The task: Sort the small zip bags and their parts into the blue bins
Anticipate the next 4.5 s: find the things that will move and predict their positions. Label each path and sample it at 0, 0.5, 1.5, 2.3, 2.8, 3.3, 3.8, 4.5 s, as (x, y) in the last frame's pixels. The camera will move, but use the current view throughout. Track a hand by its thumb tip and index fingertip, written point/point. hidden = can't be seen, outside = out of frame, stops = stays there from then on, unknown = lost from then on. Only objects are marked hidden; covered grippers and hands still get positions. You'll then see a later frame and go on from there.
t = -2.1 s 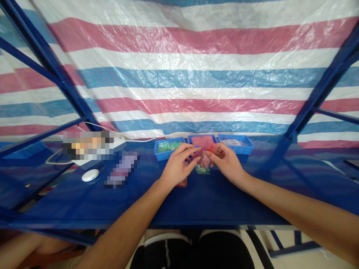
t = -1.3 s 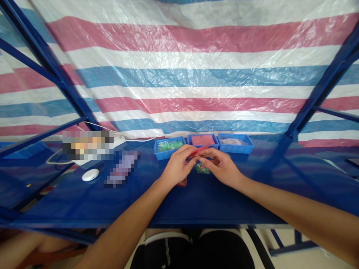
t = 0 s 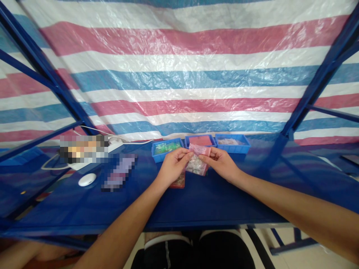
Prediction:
pink zip bag: (198, 159) (220, 133) (193, 140) (197, 140) stops
pink zip bag: (179, 180) (179, 180) (179, 180) (179, 180) (175, 180) (183, 161) (194, 153) (190, 158)
left hand: (193, 155)/(193, 157) (189, 152)/(189, 148) (199, 167)/(201, 163) (183, 156)/(183, 168) (183, 155)/(182, 167) (184, 152)/(191, 149) (188, 154)/(189, 152) (185, 151)/(187, 151)
right hand: (200, 158)/(199, 156) (221, 132)/(228, 136) (193, 143)/(194, 142) (188, 181)/(180, 173) (185, 192)/(173, 186) (194, 162)/(186, 160) (199, 146)/(198, 143) (198, 150)/(195, 149)

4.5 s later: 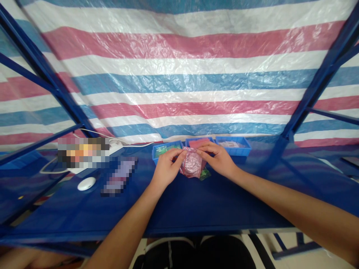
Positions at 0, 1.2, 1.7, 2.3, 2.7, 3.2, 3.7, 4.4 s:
pink zip bag: (192, 162) (194, 156) (196, 154) (196, 153) (194, 158) (194, 158) (197, 153) (192, 156)
left hand: (187, 154)/(189, 155) (190, 157)/(186, 150) (193, 160)/(187, 149) (192, 161)/(189, 148) (188, 158)/(189, 153) (188, 158)/(190, 151) (195, 161)/(195, 151) (189, 153)/(190, 150)
right hand: (199, 153)/(196, 152) (198, 155)/(200, 153) (199, 153)/(201, 147) (200, 151)/(200, 150) (198, 154)/(198, 150) (198, 155)/(199, 153) (199, 151)/(204, 151) (197, 154)/(197, 146)

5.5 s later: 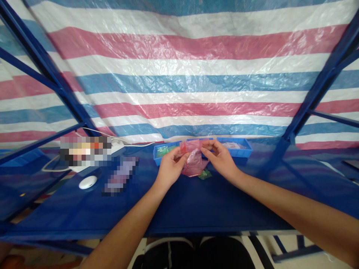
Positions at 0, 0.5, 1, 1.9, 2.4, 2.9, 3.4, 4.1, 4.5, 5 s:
pink zip bag: (192, 155) (203, 142) (208, 134) (197, 149) (202, 145) stops
pink zip bag: (194, 171) (194, 171) (197, 167) (195, 169) (195, 169) (197, 168) (197, 168) (198, 166) (193, 159) (194, 160)
left hand: (191, 155)/(191, 148) (191, 156)/(188, 148) (205, 181)/(204, 166) (192, 157)/(189, 154) (193, 158)/(191, 151) (206, 180)/(208, 166) (199, 176)/(208, 167) (192, 170)/(201, 163) (193, 161)/(195, 160) (193, 160)/(196, 157)
right hand: (202, 149)/(202, 146) (208, 143)/(208, 143) (218, 134)/(214, 132) (199, 151)/(200, 146) (204, 150)/(200, 139) (197, 149)/(198, 136) (202, 151)/(202, 143) (203, 154)/(198, 146) (201, 160)/(193, 155) (199, 159)/(195, 158)

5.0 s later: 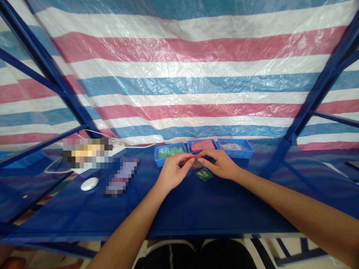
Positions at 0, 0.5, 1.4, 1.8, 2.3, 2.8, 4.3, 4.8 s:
left hand: (195, 161)/(197, 158) (192, 157)/(194, 155) (192, 158)/(190, 151) (192, 157)/(194, 155) (193, 157)/(195, 156) (190, 156)/(187, 147) (189, 156)/(184, 147) (197, 163)/(196, 153)
right hand: (200, 161)/(197, 159) (202, 158)/(196, 159) (201, 156)/(204, 165) (199, 163)/(194, 155) (199, 164)/(196, 163) (199, 158)/(197, 156) (201, 154)/(201, 155) (200, 155)/(201, 156)

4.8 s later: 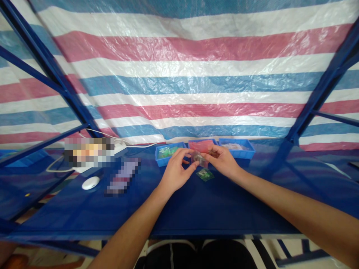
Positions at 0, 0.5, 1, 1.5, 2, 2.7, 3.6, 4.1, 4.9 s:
pink zip bag: (199, 157) (194, 158) (197, 162) (202, 150) (202, 142) stops
small green zip bag: (205, 175) (205, 175) (205, 175) (205, 175) (207, 176) (199, 166) (197, 159) stops
left hand: (198, 163)/(197, 153) (193, 157)/(195, 155) (196, 161)/(192, 145) (195, 160)/(188, 144) (210, 187)/(214, 173) (198, 167)/(204, 164) (198, 163)/(192, 151) (201, 167)/(201, 155) (196, 160)/(193, 152)
right hand: (202, 155)/(203, 156) (202, 155)/(200, 153) (201, 156)/(199, 147) (209, 148)/(204, 145) (205, 151)/(202, 139) (207, 153)/(202, 145) (198, 163)/(199, 156) (199, 159)/(199, 152) (200, 158)/(201, 155)

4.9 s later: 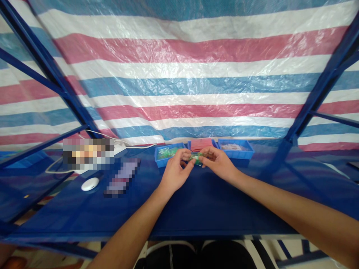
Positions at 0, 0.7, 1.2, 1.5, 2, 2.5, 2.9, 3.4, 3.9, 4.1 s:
small green zip bag: (196, 159) (193, 158) (193, 157) (194, 158) (196, 161) (198, 157) (196, 156) (192, 160) (222, 137) (228, 133)
left hand: (195, 161)/(192, 153) (199, 165)/(196, 155) (194, 160)/(192, 151) (196, 161)/(192, 152) (198, 164)/(195, 156) (196, 161)/(192, 152) (199, 163)/(196, 154) (196, 161)/(191, 148) (198, 164)/(198, 156) (199, 167)/(202, 162)
right hand: (198, 158)/(200, 156) (199, 157)/(198, 155) (198, 161)/(198, 153) (197, 161)/(198, 152) (196, 166)/(198, 160) (198, 161)/(200, 156) (197, 167)/(198, 156) (198, 162)/(195, 160) (225, 137)/(222, 137) (231, 133)/(229, 134)

